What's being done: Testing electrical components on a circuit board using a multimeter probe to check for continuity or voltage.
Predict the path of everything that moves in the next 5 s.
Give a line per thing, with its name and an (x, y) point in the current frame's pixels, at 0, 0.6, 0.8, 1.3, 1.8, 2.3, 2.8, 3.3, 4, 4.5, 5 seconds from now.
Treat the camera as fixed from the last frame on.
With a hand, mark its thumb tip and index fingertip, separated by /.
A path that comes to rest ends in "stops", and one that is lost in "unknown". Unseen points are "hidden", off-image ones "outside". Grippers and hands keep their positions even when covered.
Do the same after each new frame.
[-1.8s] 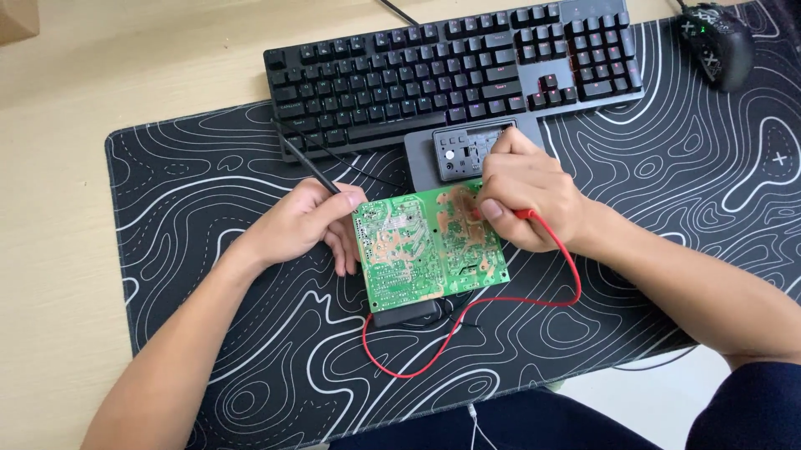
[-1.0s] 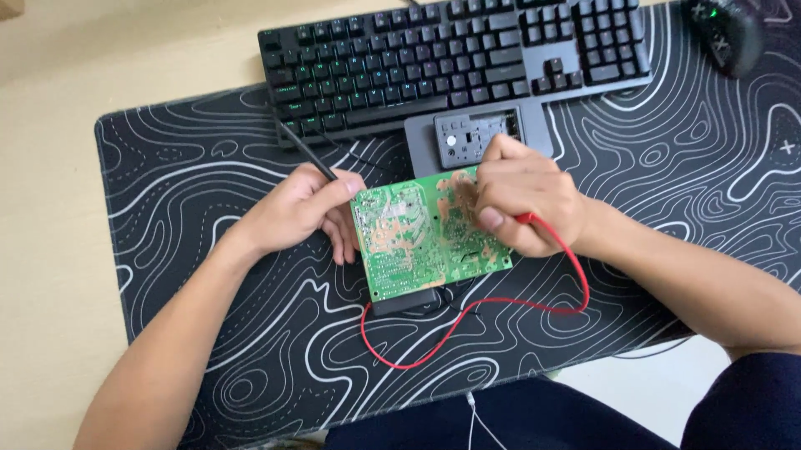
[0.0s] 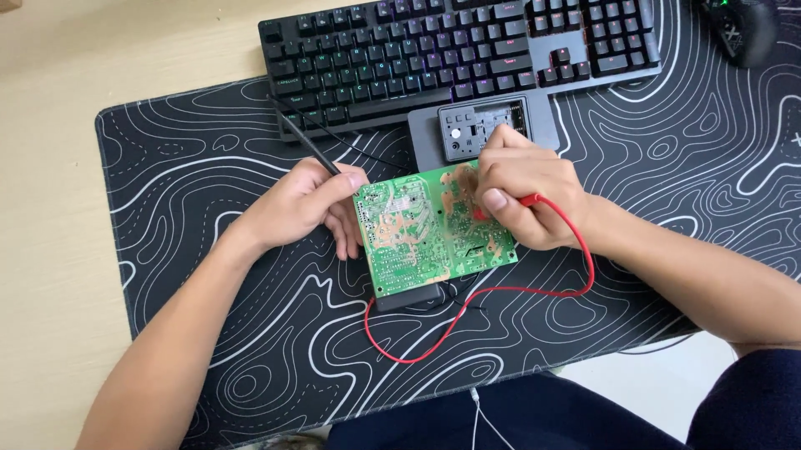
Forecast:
red multimeter probe: (507, 207) (497, 212) (492, 216) (472, 234) (461, 241) (461, 235) (463, 196) (475, 173) (503, 150) (510, 152) (510, 155)
left hand: (360, 182)/(389, 195) (358, 183)/(387, 198) (359, 182)/(388, 199) (357, 183)/(386, 200) (358, 182)/(387, 198) (359, 182)/(387, 194) (361, 173)/(387, 187) (364, 177)/(387, 194) (362, 179)/(388, 190) (358, 162)/(386, 202) (363, 175)/(386, 193)
right hand: (490, 186)/(488, 216) (482, 191)/(478, 222) (478, 200)/(472, 225) (458, 228)/(447, 241) (444, 245)/(432, 252) (447, 241)/(433, 244) (448, 198)/(439, 203) (464, 160)/(456, 179) (493, 123)/(487, 157) (498, 131)/(488, 159) (497, 132)/(489, 160)

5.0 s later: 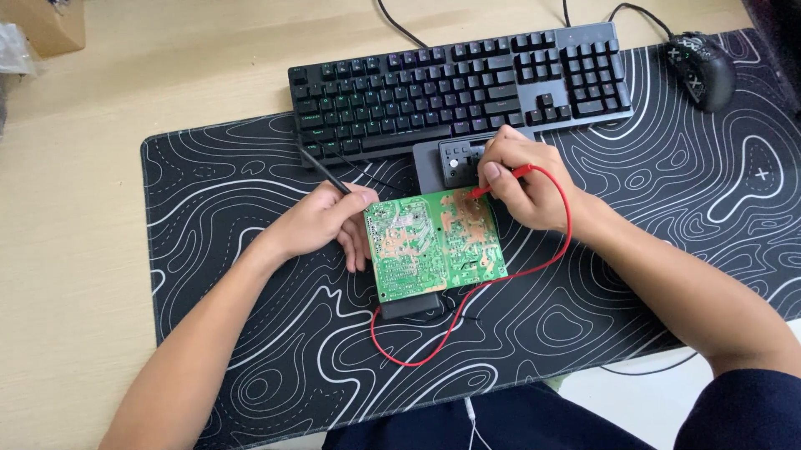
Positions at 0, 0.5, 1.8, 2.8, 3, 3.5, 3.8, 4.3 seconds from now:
red multimeter probe: (501, 181) (503, 197) (508, 241) (503, 255) (494, 275) stops
right hand: (489, 162)/(483, 186) (490, 183)/(486, 201) (480, 230)/(485, 243) (473, 248)/(479, 255) (463, 258)/(473, 259) (466, 259)/(473, 258) stops

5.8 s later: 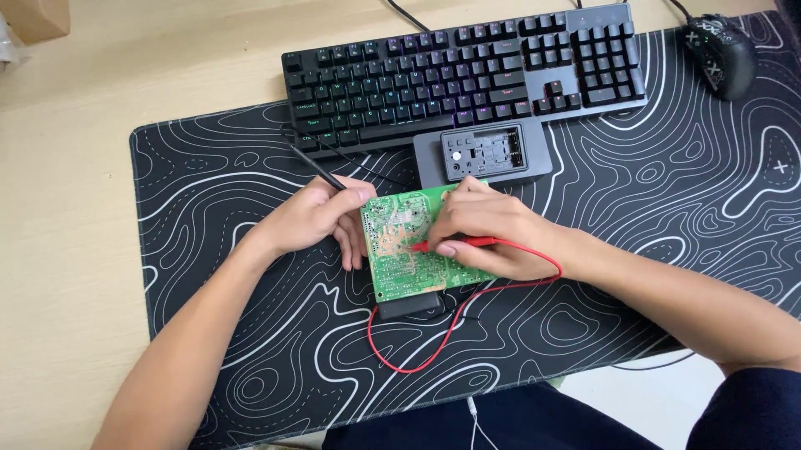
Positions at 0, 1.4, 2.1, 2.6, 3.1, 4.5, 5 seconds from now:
red multimeter probe: (456, 244) (449, 226) (490, 206) (501, 197) (510, 199) (507, 240) (504, 244)
right hand: (438, 244)/(426, 248) (437, 227)/(420, 226) (470, 189)/(468, 215) (485, 175)/(481, 209) (492, 175)/(493, 210) (484, 223)/(495, 252) (481, 227)/(489, 257)

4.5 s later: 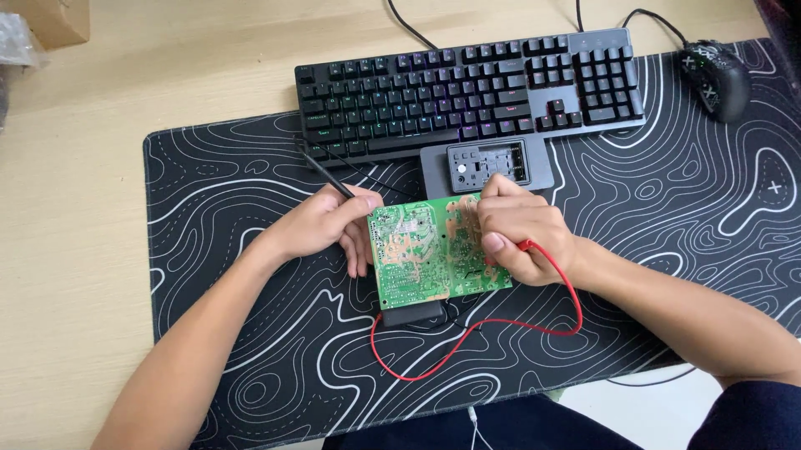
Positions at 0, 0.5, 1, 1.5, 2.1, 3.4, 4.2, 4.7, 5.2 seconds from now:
red multimeter probe: (511, 251) (507, 255) (481, 262) (454, 280) (442, 276) (470, 221) (503, 232) (511, 231) (517, 229)
right hand: (489, 234)/(498, 263) (486, 238)/(492, 268) (456, 255)/(460, 274) (436, 296)/(428, 290) (431, 283)/(418, 282) (454, 222)/(449, 224) (488, 221)/(479, 231) (495, 218)/(486, 229) (498, 212)/(496, 227)

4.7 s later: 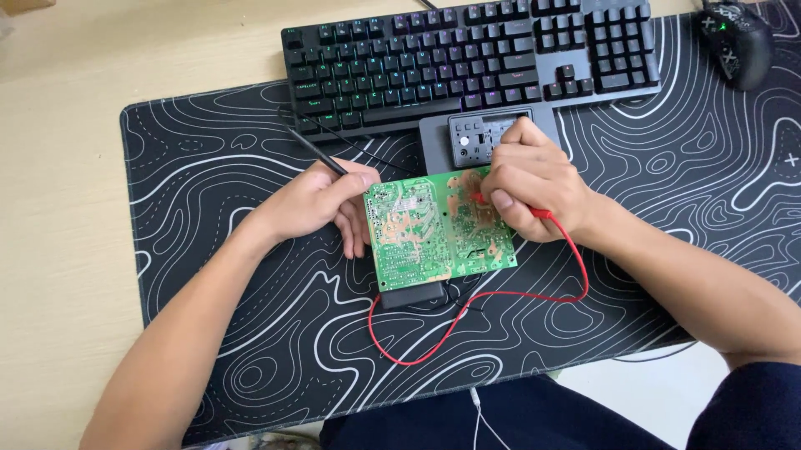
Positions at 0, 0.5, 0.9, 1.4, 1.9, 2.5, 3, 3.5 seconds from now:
red multimeter probe: (516, 206) (522, 204) (529, 209) (528, 230) (524, 248) (524, 254) (522, 260) (522, 266)
right hand: (499, 192)/(489, 204) (503, 185)/(500, 202) (505, 191)/(503, 210) (500, 215)/(498, 234) (495, 233)/(495, 252) (495, 241)/(495, 261) (494, 249)/(492, 265) (492, 255)/(492, 271)

